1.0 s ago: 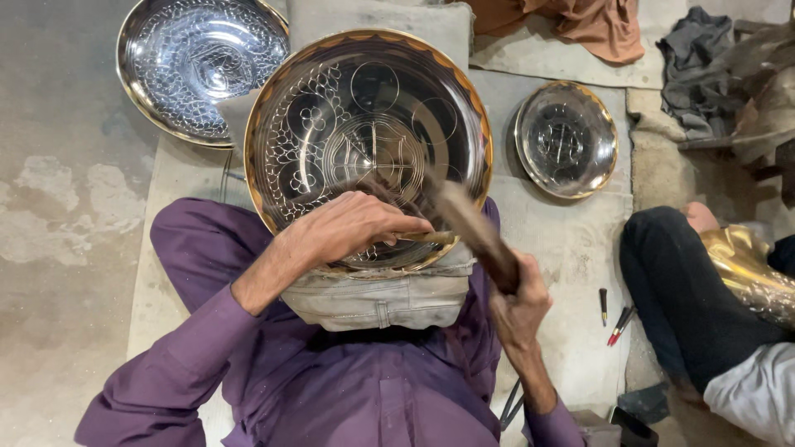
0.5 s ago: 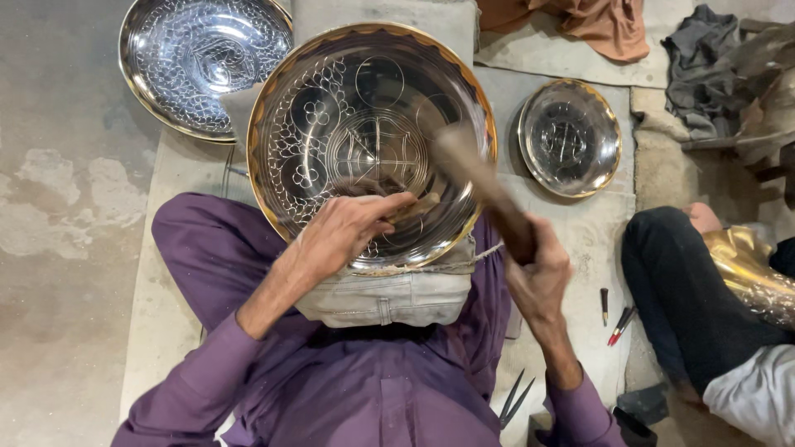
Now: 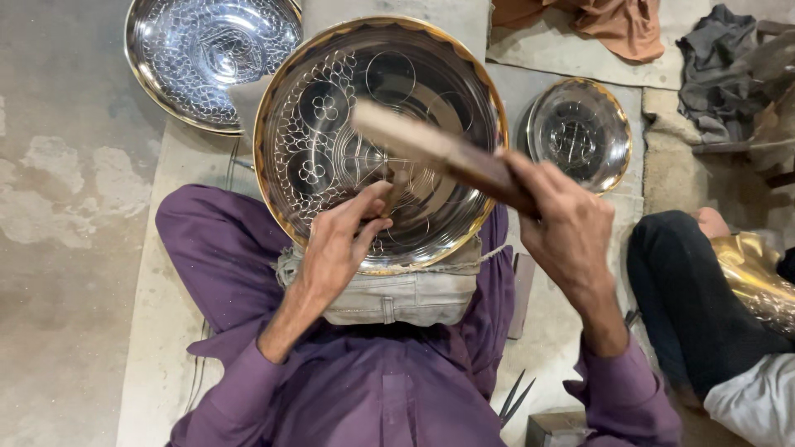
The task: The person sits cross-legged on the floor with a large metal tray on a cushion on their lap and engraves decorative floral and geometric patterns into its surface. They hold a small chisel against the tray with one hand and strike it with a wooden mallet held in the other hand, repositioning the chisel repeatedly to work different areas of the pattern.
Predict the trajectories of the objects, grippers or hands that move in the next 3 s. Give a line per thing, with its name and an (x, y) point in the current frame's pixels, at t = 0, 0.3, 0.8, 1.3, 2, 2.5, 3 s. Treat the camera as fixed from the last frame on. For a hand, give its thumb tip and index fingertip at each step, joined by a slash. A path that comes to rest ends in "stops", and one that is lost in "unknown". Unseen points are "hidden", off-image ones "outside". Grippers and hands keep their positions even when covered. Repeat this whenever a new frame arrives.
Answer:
wooden mallet: (453, 158) (435, 151) (430, 166) (465, 147) (479, 133) (492, 125) (484, 128)
small metal chisel: (394, 195) (377, 195) (366, 202) (398, 186) (404, 190) (409, 192) (405, 197)
left hand: (385, 221)/(386, 180) (379, 221)/(370, 185) (380, 223)/(360, 189) (395, 216)/(392, 173) (394, 218)/(396, 177) (396, 217)/(402, 178) (394, 222)/(400, 183)
right hand: (525, 204)/(510, 156) (506, 178)/(479, 131) (494, 181)/(458, 141) (520, 214)/(519, 155) (530, 215)/(525, 151) (524, 209)/(517, 146) (518, 212)/(524, 153)

